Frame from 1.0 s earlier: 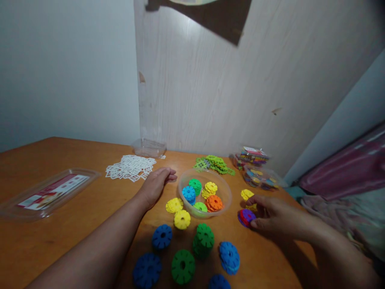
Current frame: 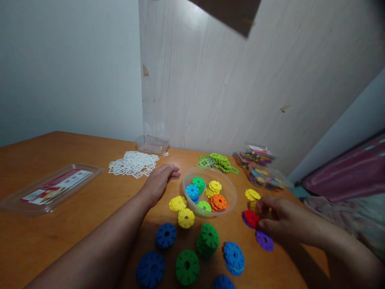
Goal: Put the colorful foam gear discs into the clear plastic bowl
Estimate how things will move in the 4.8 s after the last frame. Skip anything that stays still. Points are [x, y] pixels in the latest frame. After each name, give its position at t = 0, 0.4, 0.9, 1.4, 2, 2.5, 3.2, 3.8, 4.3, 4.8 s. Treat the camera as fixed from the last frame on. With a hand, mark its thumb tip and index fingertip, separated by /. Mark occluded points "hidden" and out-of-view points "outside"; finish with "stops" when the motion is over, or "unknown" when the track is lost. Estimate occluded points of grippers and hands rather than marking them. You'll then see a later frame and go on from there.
purple gear disc: [265, 239] [263, 241] [264, 239] [233, 189] [182, 172] [182, 172] [190, 177] [203, 191] [201, 195] [199, 198]
left hand: [174, 166]/[178, 171] [175, 166]/[179, 170] [177, 168]/[179, 172] [184, 165]/[185, 172] [182, 170]/[186, 173] [183, 170]/[188, 169] [184, 170]/[189, 174] [176, 168]/[180, 173] stops
right hand: [263, 223]/[263, 219] [267, 239]/[271, 239] [263, 243]/[269, 240] [238, 183]/[240, 185] [191, 170]/[190, 169] [188, 179]/[187, 177] [197, 181]/[195, 174] [209, 198]/[208, 191] [211, 199]/[207, 191] [215, 192]/[214, 195]

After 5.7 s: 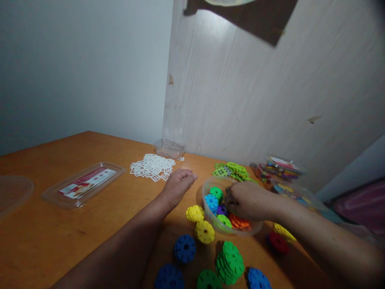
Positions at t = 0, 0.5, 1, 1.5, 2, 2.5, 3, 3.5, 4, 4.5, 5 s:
left hand: [195, 177]/[196, 182] [195, 177]/[196, 182] [194, 177]/[196, 182] [195, 177]/[197, 181] [204, 183]/[202, 191] stops
right hand: [231, 207]/[234, 213] [235, 208]/[238, 215] [230, 208]/[233, 212] [231, 211]/[223, 213] [230, 208]/[219, 212] [233, 205]/[232, 207] [234, 206]/[234, 208] [231, 203]/[233, 207] [229, 206]/[228, 210] [228, 209]/[225, 212] [230, 202]/[226, 206]

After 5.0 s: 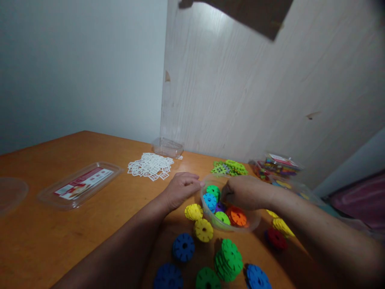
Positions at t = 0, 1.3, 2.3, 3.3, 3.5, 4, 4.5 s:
red gear disc: [276, 238] [276, 238] [276, 238] [276, 235] [262, 224] [234, 199] [221, 200]
right hand: [228, 200]/[225, 204] [230, 207]/[228, 211] unknown

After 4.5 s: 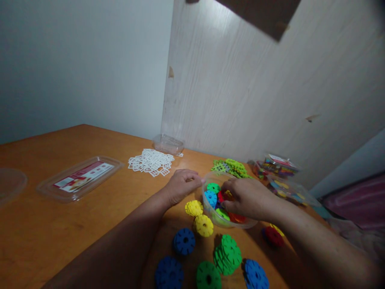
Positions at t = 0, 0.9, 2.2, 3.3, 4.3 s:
right hand: [225, 203]/[223, 195] [230, 201]/[227, 204] [232, 204]/[230, 208] [238, 217]/[235, 211] [237, 217]/[243, 202]

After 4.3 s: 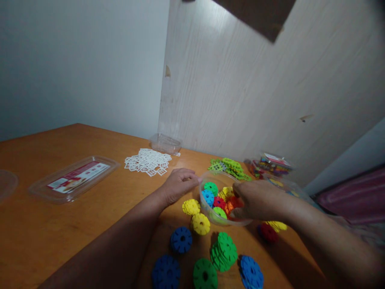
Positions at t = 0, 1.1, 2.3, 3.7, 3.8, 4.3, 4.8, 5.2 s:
red gear disc: [268, 232] [268, 232] hidden [220, 202] [220, 202] [220, 202] [220, 202] hidden
red gear disc: hidden hidden [269, 231] [269, 231] [269, 230] [268, 228] [232, 195] [220, 202]
right hand: [233, 214]/[239, 200] [242, 201]/[244, 197] unknown

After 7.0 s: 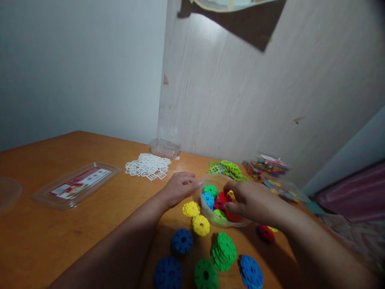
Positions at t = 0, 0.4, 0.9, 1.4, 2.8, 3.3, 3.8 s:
red gear disc: [266, 233] [266, 233] [266, 233] [266, 233] [269, 224] [225, 198] [220, 204]
right hand: [227, 205]/[226, 196] [231, 202]/[226, 197] [234, 207]/[226, 213] [232, 205]/[229, 211] [269, 231]/[265, 227] [228, 205]/[226, 194] [253, 207]/[249, 205]

